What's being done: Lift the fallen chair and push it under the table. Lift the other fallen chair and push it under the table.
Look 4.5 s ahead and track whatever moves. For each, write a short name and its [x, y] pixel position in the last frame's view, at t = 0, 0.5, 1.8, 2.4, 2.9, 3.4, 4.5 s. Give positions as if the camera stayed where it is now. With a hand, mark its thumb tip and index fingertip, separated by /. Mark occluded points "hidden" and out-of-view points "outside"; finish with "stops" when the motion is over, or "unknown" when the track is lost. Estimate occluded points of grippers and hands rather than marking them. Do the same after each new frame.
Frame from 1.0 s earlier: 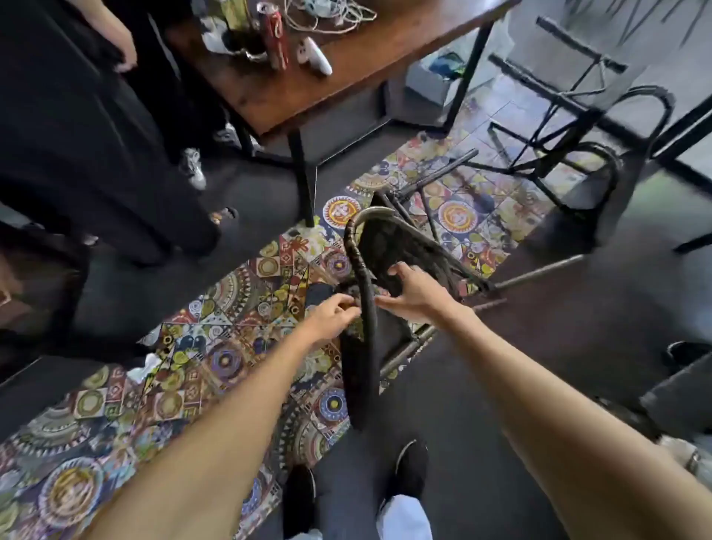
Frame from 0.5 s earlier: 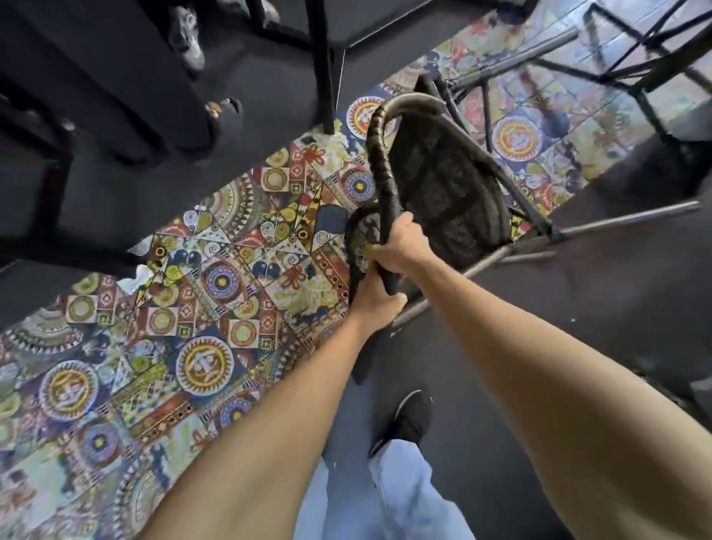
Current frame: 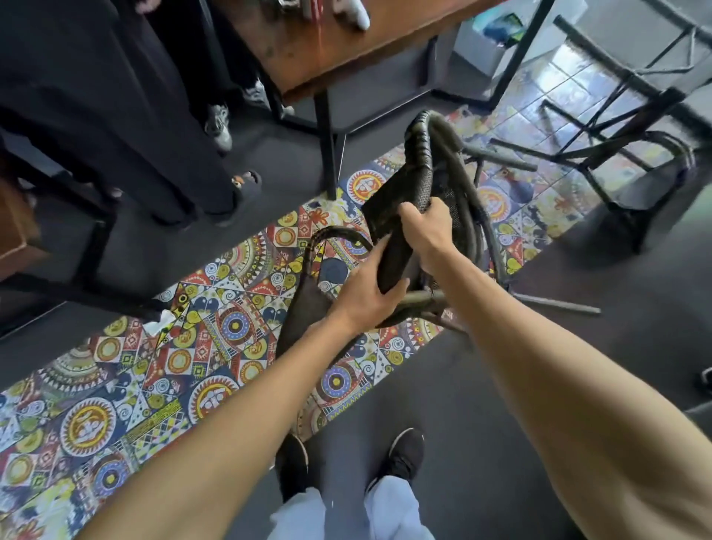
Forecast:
dark woven armchair: [400, 245] [464, 203] [512, 177] [447, 123] [432, 117] [406, 140] [406, 140]
dark woven armchair: [629, 139] [629, 139] [629, 139] [629, 139] [629, 139] [629, 139] [604, 149]
left hand: [407, 281]/[388, 237] [548, 245]/[561, 179] [649, 238]/[595, 215] [618, 113]/[574, 107] [626, 68]/[582, 59] [693, 22]/[671, 6] [687, 177]/[684, 167]
right hand: [402, 206]/[406, 212] [576, 162]/[585, 176] [669, 186]/outside [610, 72]/[636, 75] [615, 28]/[645, 25] [677, 2]/[671, 8] [678, 181]/[675, 183]

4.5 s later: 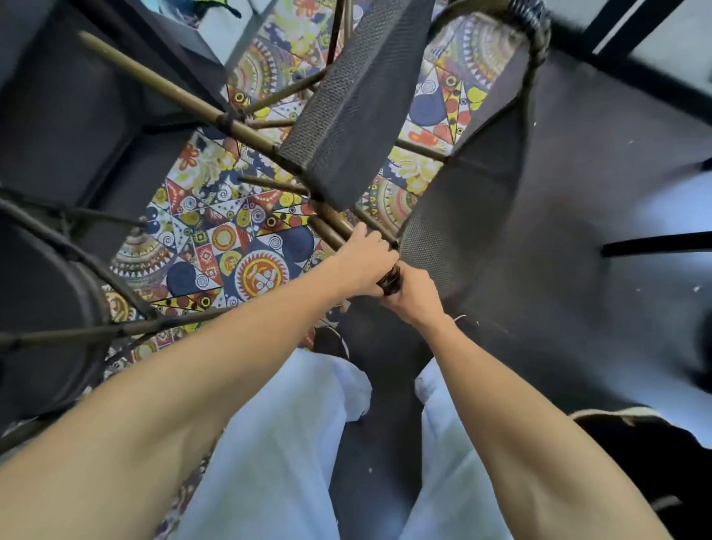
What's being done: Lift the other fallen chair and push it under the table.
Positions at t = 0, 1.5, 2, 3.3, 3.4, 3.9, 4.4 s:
dark woven armchair: [389, 134] [207, 138] [223, 93] [169, 97] [165, 88] [153, 101] [145, 100]
left hand: [381, 285]/[384, 255] outside outside outside outside outside outside
right hand: [370, 296]/[384, 281] [58, 378]/[76, 340] [40, 292]/[31, 265] outside outside outside outside

